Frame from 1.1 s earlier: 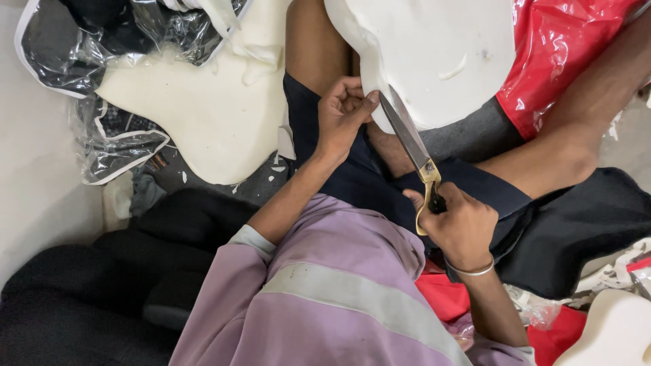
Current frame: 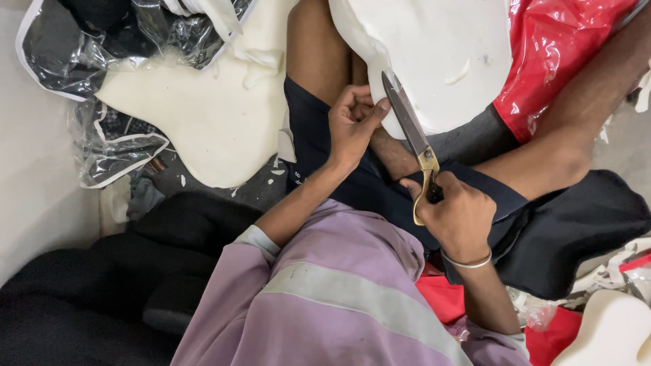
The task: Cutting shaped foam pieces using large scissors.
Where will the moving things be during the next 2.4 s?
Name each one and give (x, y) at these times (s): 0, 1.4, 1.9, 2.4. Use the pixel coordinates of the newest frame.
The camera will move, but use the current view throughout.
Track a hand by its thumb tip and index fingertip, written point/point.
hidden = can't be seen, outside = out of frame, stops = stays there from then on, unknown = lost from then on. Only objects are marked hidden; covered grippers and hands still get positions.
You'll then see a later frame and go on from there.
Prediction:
large scissors with brass handles: (419, 148) (426, 135) (434, 126) (442, 137)
left hand: (386, 103)/(380, 92) (390, 108)/(382, 99) (392, 115)/(384, 104) (363, 112)/(361, 104)
right hand: (404, 184)/(440, 195) (415, 172)/(448, 176) (430, 158)/(463, 164) (446, 166)/(481, 165)

